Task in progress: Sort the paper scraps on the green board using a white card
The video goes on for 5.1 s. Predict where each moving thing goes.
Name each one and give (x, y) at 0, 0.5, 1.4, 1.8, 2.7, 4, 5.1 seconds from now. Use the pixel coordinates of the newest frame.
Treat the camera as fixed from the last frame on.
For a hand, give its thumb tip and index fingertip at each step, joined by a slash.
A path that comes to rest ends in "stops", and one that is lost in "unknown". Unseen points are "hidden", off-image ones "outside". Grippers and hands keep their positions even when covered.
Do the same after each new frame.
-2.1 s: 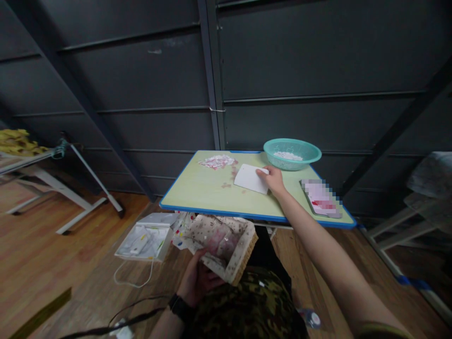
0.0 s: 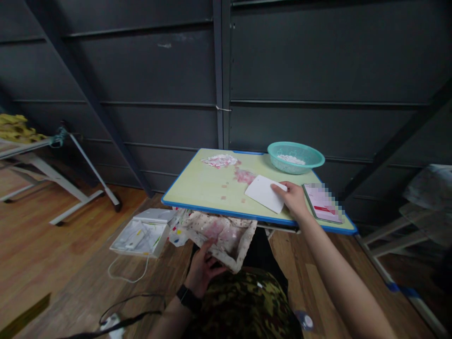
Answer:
white card: (266, 193) (244, 199) (245, 175) (238, 181) (279, 168) (266, 188) (262, 186)
floral fabric tray: (219, 236) (221, 236) (213, 235) (212, 236) (218, 241) (219, 248) (219, 247)
left hand: (212, 243)/(215, 242) (211, 239)/(213, 239) (201, 239)/(204, 238) (199, 238)/(201, 239) (206, 246)/(209, 246) (204, 252)/(207, 250) (207, 252)/(208, 250)
right hand: (271, 183)/(272, 186) (252, 192)/(254, 196) (250, 172)/(252, 174) (244, 176)/(245, 178) (288, 164)/(287, 163) (272, 190)/(277, 193) (269, 188)/(273, 192)

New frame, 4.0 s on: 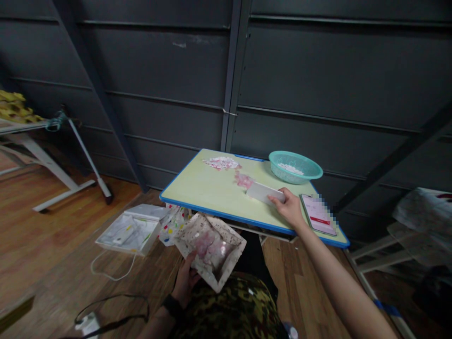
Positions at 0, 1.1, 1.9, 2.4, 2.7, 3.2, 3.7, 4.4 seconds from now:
white card: (265, 194) (262, 191) (263, 191) (260, 192) (259, 186) (253, 188) (240, 197) (274, 177)
floral fabric tray: (211, 250) (212, 249) (213, 250) (214, 248) (216, 244) stops
left hand: (197, 252)/(199, 251) (199, 253)/(200, 251) (200, 253)/(200, 251) (200, 253)/(201, 251) (203, 249)/(205, 250) (206, 242)/(207, 243) (206, 241)/(207, 242) (203, 244)/(204, 244)
right hand: (271, 197)/(276, 200) (269, 194)/(272, 199) (269, 194)/(270, 196) (266, 196)/(270, 201) (264, 188)/(267, 190) (256, 188)/(260, 187) (245, 200)/(247, 197) (286, 176)/(288, 172)

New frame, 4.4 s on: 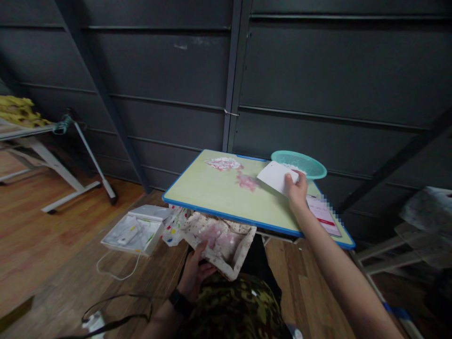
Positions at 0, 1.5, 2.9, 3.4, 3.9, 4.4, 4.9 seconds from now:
white card: (277, 177) (263, 187) (263, 189) (265, 188) (264, 191) (262, 190) (260, 192)
left hand: (206, 244)/(207, 244) (205, 254)/(204, 252) stops
right hand: (288, 176)/(290, 172) (271, 184)/(274, 181) (272, 185)/(274, 184) (272, 184)/(275, 184) (271, 186)/(273, 185) (271, 186)/(275, 186) (268, 189)/(274, 189)

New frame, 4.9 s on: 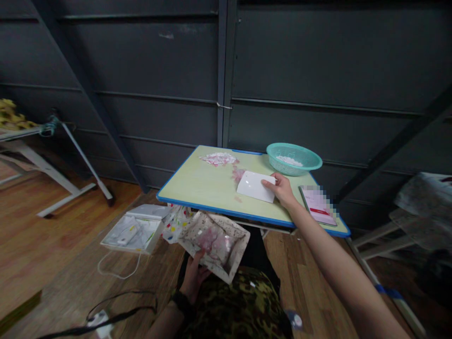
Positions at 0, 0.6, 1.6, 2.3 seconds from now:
white card: (256, 186) (249, 192) (252, 169) (244, 178)
left hand: (204, 251)/(203, 248) (206, 250)/(203, 248) (206, 242)/(208, 242) (202, 237)/(208, 238)
right hand: (263, 182)/(269, 183) (258, 189)/(266, 189) (260, 165)/(262, 167) (251, 173)/(257, 176)

